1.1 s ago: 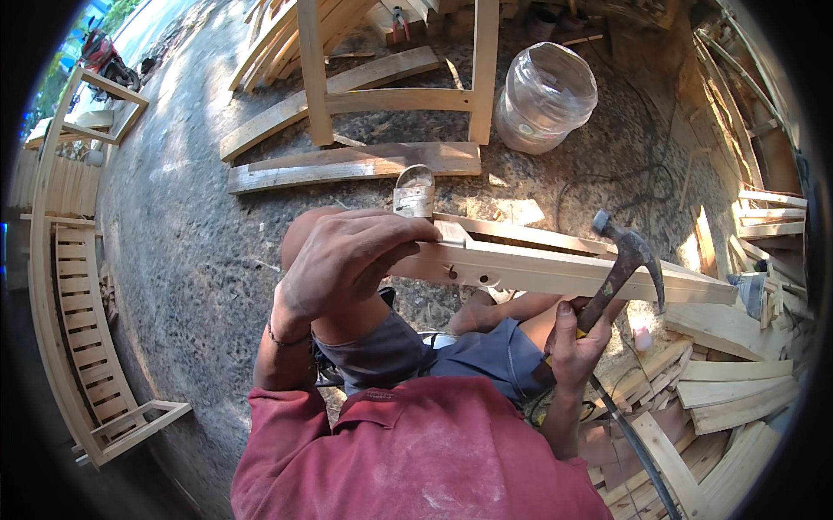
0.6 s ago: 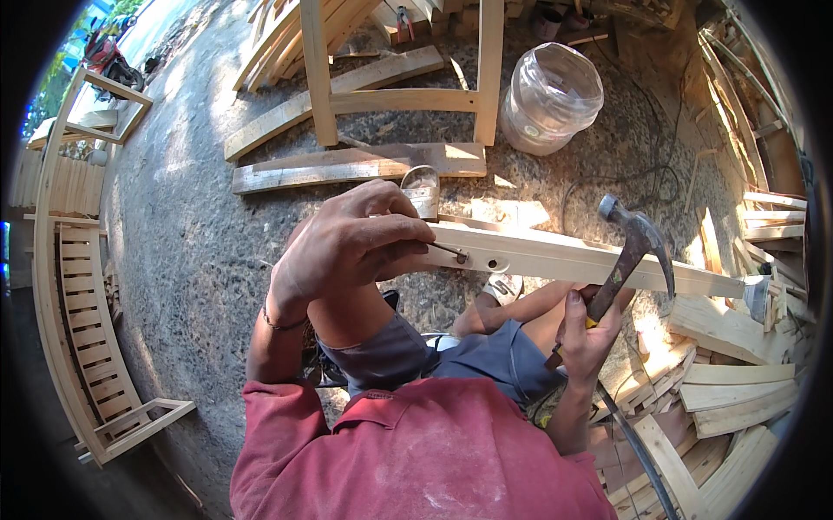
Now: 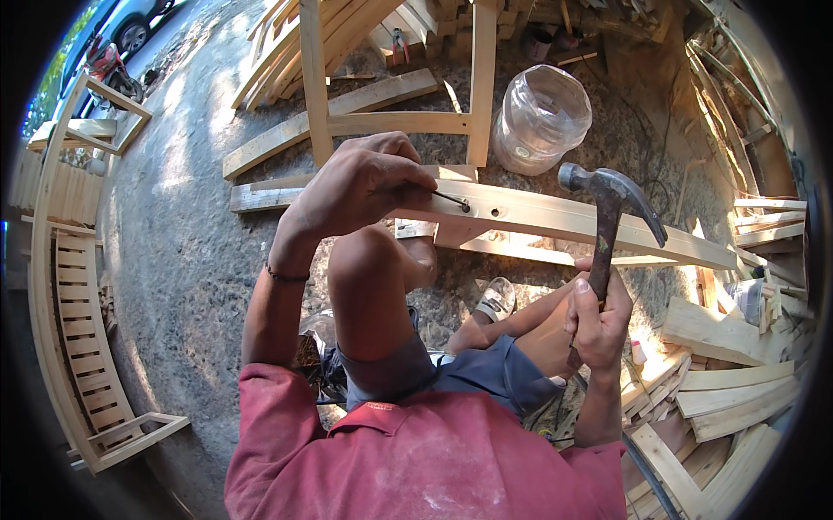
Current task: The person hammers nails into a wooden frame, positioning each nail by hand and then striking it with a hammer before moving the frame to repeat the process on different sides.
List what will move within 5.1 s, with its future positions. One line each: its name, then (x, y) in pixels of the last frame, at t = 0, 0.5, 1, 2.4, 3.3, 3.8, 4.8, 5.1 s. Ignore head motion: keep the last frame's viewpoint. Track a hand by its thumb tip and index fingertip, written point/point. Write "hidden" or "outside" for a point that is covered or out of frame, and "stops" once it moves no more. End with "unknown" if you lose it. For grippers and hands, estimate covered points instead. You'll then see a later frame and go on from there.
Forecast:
claw hammer: (607, 231) (557, 227) (536, 232) (526, 224) (544, 218) (539, 215) (627, 159) (651, 168)
wooden frame with curved rail: (534, 214) (525, 204) (526, 206) (521, 207) (526, 208) (524, 201) stops
long metal nail: (448, 198) (449, 185) stops
left hand: (422, 200)/(430, 186) (422, 187)/(435, 172) (425, 186)/(434, 173) (429, 185)/(433, 172) (429, 184)/(435, 175) (429, 181)/(435, 173) stops
right hand: (580, 281)/(576, 267) (551, 279)/(556, 257) (537, 284)/(541, 259) (532, 273)/(537, 274) (558, 268)/(561, 271) (585, 257)/(583, 262) (608, 240)/(601, 193) (631, 230)/(614, 240)

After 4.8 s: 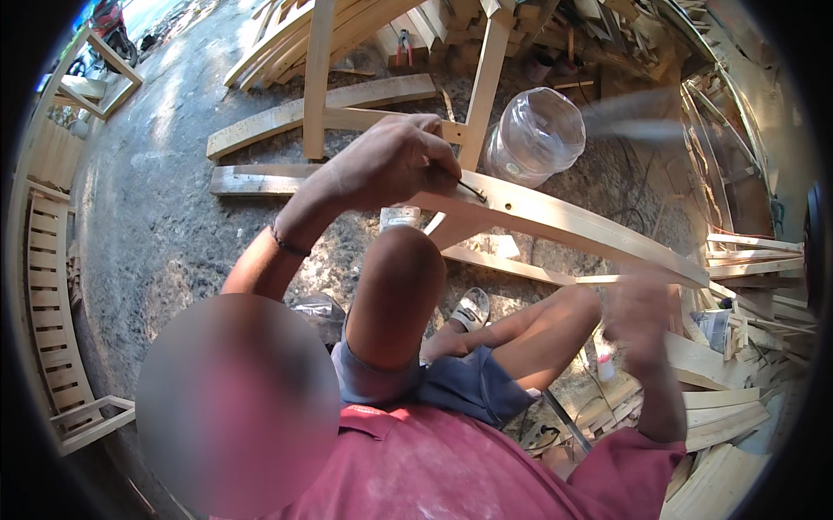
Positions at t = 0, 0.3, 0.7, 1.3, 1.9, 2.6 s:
claw hammer: (640, 195) (652, 202) (642, 305) hidden hidden hidden
wooden frame with curved rail: (536, 214) (537, 216) (533, 218) (624, 240) (551, 203) (551, 189)
long metal nail: (470, 188) (466, 192) (469, 236) (572, 171) hidden hidden
left hand: (447, 183)/(451, 174) (443, 184)/(446, 177) (439, 223)/(455, 213) (545, 194)/(564, 187) (624, 250)/(626, 223) (630, 244)/(626, 208)
right hand: (619, 263)/(611, 221) (628, 255)/(610, 263) (633, 323)/(613, 334) (510, 369)/(508, 374) (489, 377)/(490, 379) (511, 373)/(513, 371)

